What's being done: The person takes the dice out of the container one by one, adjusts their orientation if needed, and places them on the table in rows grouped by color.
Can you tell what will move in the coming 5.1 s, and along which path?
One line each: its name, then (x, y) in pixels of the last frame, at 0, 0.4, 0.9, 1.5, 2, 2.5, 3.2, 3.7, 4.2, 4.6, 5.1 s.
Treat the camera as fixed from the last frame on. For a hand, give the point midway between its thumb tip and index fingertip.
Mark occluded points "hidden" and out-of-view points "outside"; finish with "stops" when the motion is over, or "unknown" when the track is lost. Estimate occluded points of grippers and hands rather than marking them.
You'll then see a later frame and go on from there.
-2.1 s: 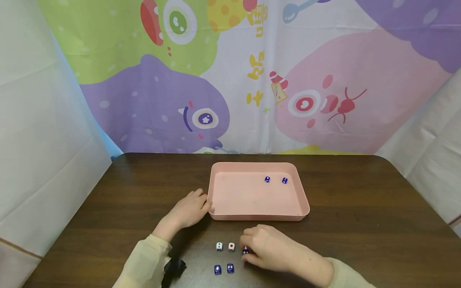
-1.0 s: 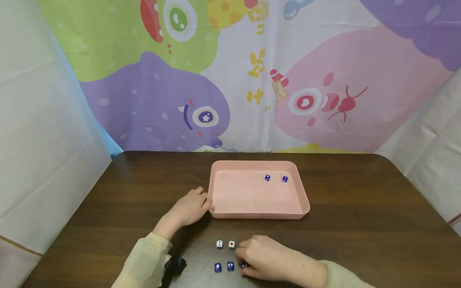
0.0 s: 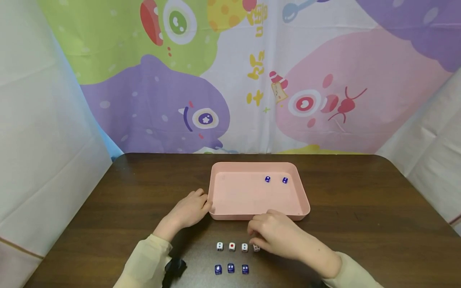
right hand: (247, 233) (251, 221) (257, 207) (261, 191) (265, 181) (263, 180) (263, 178) (265, 180) (265, 182) (265, 184) (260, 187)

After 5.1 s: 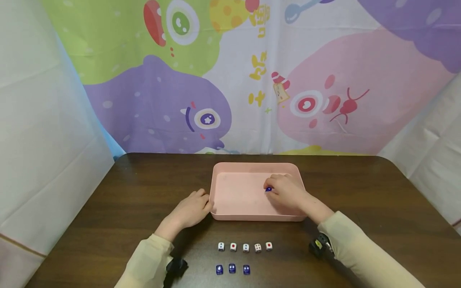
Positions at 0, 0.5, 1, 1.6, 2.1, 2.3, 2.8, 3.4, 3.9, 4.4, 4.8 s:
blue die: (269, 189) (267, 195) (265, 202) (264, 215) (261, 233) (261, 239) (260, 256) (260, 267) stops
right hand: (262, 187) (260, 193) (260, 198) (258, 212) (255, 229) (255, 236) (255, 251) (255, 263) (255, 265) (254, 242) (263, 216)

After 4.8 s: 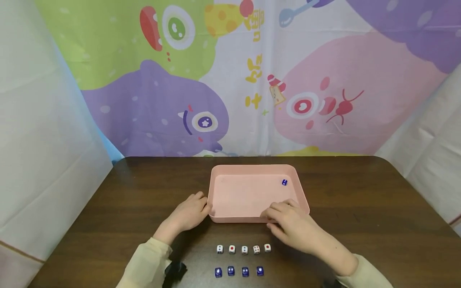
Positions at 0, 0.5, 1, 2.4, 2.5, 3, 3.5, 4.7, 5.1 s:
blue die: (285, 182) (285, 182) (285, 182) (285, 182) (285, 183) (284, 183) (286, 187) (290, 194) (291, 197)
right hand: (261, 217) (271, 200) (275, 190) (277, 180) (277, 180) (278, 183) (281, 185) (282, 193) (283, 194)

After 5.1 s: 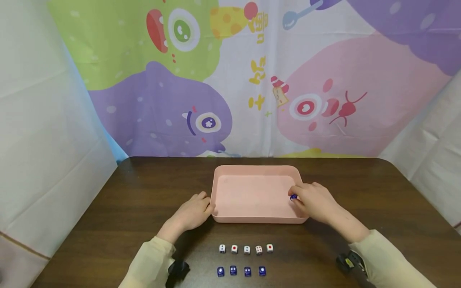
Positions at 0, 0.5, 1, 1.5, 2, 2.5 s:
blue die: (294, 197) (293, 203) (287, 218) (282, 235) (275, 255) (275, 265)
right hand: (286, 195) (286, 201) (280, 216) (275, 231) (268, 250) (268, 261)

